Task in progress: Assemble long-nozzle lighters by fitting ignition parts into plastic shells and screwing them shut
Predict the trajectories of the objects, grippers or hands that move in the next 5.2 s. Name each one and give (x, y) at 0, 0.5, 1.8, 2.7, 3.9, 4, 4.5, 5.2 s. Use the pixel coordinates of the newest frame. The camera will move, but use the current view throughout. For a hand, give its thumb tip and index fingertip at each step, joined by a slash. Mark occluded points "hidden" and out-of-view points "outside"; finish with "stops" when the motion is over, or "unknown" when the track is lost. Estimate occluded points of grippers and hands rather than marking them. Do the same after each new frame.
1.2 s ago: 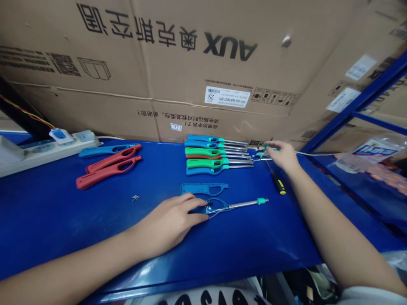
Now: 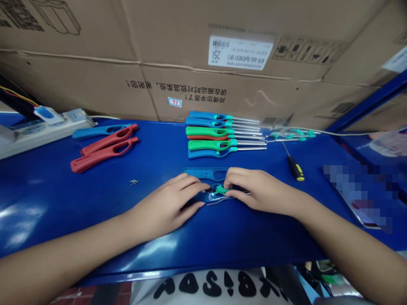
blue lighter body with metal nozzle: (214, 196) (209, 199) (207, 201) (211, 199) (216, 197) (216, 197) (216, 196) (212, 201)
green plastic trigger: (221, 190) (213, 194) (211, 196) (216, 195) (214, 195) (215, 195) (215, 194) (213, 197)
left hand: (203, 203)/(213, 190) (201, 205)/(211, 193) (200, 206)/(210, 195) (203, 207)/(209, 196) (192, 207)/(220, 200) (191, 207)/(219, 200) (191, 207)/(219, 200) (197, 203)/(216, 186)
right hand: (228, 194)/(227, 193) (222, 195)/(221, 198) (224, 199)/(225, 202) (229, 198)/(230, 205) (281, 136)/(278, 133) (281, 136)/(278, 134) (279, 135)/(277, 134) (287, 124)/(281, 123)

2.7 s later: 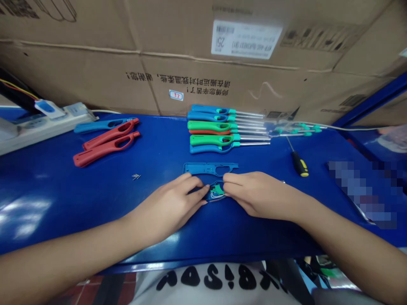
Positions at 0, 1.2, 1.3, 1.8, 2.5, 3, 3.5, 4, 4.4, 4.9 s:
clear gas tank: hidden hidden hidden hidden (296, 108) (214, 190) (217, 215) (211, 184) (204, 178) (204, 178)
left hand: (205, 201)/(212, 190) (194, 201)/(222, 194) (193, 202)/(222, 194) (194, 201)/(221, 194) (200, 198)/(219, 181) (208, 196)/(215, 181) (214, 224)/(218, 228) (211, 198)/(214, 196) (209, 183)/(209, 189) (205, 178)/(208, 185)
right hand: (231, 193)/(232, 199) (285, 130)/(282, 128) (285, 130)/(282, 128) (283, 129)/(281, 129) (292, 118)/(287, 116) (217, 196)/(214, 192) (229, 219)/(212, 214) (221, 203)/(214, 198) (221, 183)/(224, 184) (220, 182)/(215, 183)

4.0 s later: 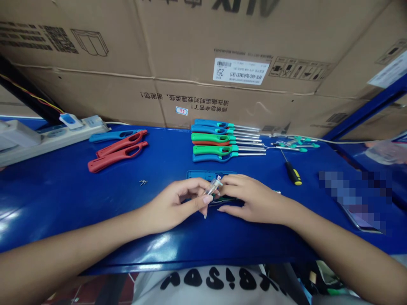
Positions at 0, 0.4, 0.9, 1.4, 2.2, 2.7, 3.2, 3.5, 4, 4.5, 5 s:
left hand: (213, 199)/(216, 199) (211, 187)/(210, 193) (208, 183)/(210, 190) (208, 185)/(209, 194) (209, 186)/(208, 196) (209, 186)/(209, 197) (209, 187)/(209, 198) (209, 188)/(210, 196) stops
right hand: (221, 207)/(215, 202) (221, 188)/(224, 189) (221, 187)/(216, 189) (221, 184)/(218, 185) (224, 187)/(217, 186) (223, 187)/(220, 191) (223, 189)/(222, 192) (222, 190)/(222, 193) (222, 190)/(221, 194) (220, 189)/(220, 193) (221, 184)/(222, 188)

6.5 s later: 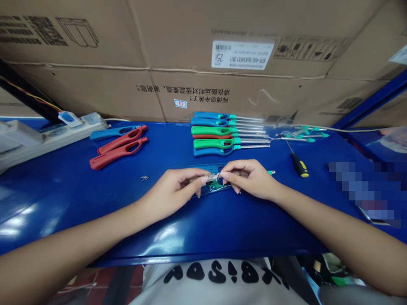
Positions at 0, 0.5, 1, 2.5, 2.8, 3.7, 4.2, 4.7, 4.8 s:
clear gas tank: (209, 179) (209, 217) (209, 209) (204, 188) stops
left hand: (208, 179)/(210, 181) (204, 187)/(203, 191) (206, 213)/(211, 206) (205, 190)/(208, 188) (205, 192)/(209, 189) (200, 192)/(205, 190) stops
right hand: (221, 175)/(221, 179) (225, 164)/(224, 167) (225, 166)/(223, 168) (225, 178)/(217, 175) (225, 195)/(212, 190) (226, 189)/(214, 185) (226, 184)/(221, 186) (229, 183)/(224, 182) (230, 183)/(222, 182)

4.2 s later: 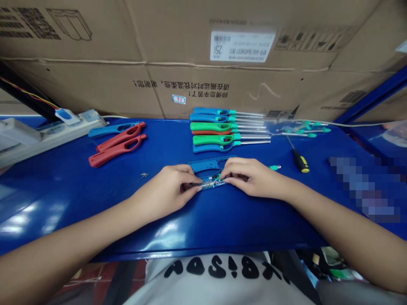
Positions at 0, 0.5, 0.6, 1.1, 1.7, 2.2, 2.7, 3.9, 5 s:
blue shell cover half: (211, 164) (211, 164) (211, 164) (211, 164) (211, 164) (211, 163) (217, 160) (215, 177) (215, 171)
left hand: (200, 187)/(208, 186) (200, 187)/(207, 186) (200, 188)/(207, 187) (200, 187)/(208, 186) (199, 186)/(206, 184) (202, 187)/(210, 180) (203, 180)/(213, 168) (203, 187)/(209, 175) (202, 180)/(207, 173)
right hand: (226, 180)/(221, 182) (229, 178)/(224, 178) (230, 179)/(222, 178) (230, 188)/(216, 185) (233, 178)/(222, 174) (236, 165)/(226, 165) (236, 159)/(238, 159) (224, 185)/(219, 169) (233, 176)/(233, 171)

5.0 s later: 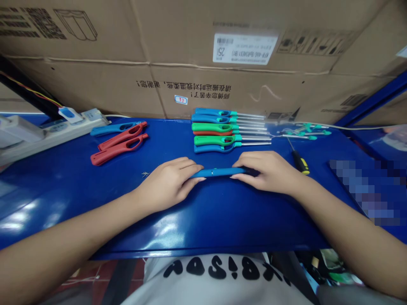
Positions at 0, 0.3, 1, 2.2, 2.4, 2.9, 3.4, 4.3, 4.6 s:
blue lighter body with metal nozzle: (217, 174) (216, 175) (214, 185) (214, 175) (214, 175) (213, 178) (218, 179) (225, 187) (209, 194)
blue shell cover half: (216, 171) (215, 172) (213, 182) (212, 173) (213, 173) (212, 177) (217, 177) (223, 185) (207, 193)
green plastic trigger: (225, 174) (226, 174) hidden hidden (214, 176) (219, 177) (224, 178) (231, 185) (233, 186)
black and yellow screwdriver: (298, 160) (298, 160) (298, 160) (298, 160) (298, 160) (298, 160) (298, 160) (262, 142) (179, 172)
left hand: (203, 180)/(208, 173) (206, 182)/(209, 165) (211, 193)/(213, 184) (207, 184)/(205, 182) (210, 186)/(201, 190) (206, 187)/(205, 182) (207, 188)/(208, 172) (206, 198)/(216, 188) (209, 210)/(219, 203)
right hand: (234, 176)/(234, 172) (234, 169)/(241, 175) (222, 184)/(220, 182) (237, 175)/(234, 173) (235, 176)/(233, 174) (232, 177)/(232, 179) (238, 181)/(247, 179) (255, 147)/(252, 138) (180, 175)/(174, 174)

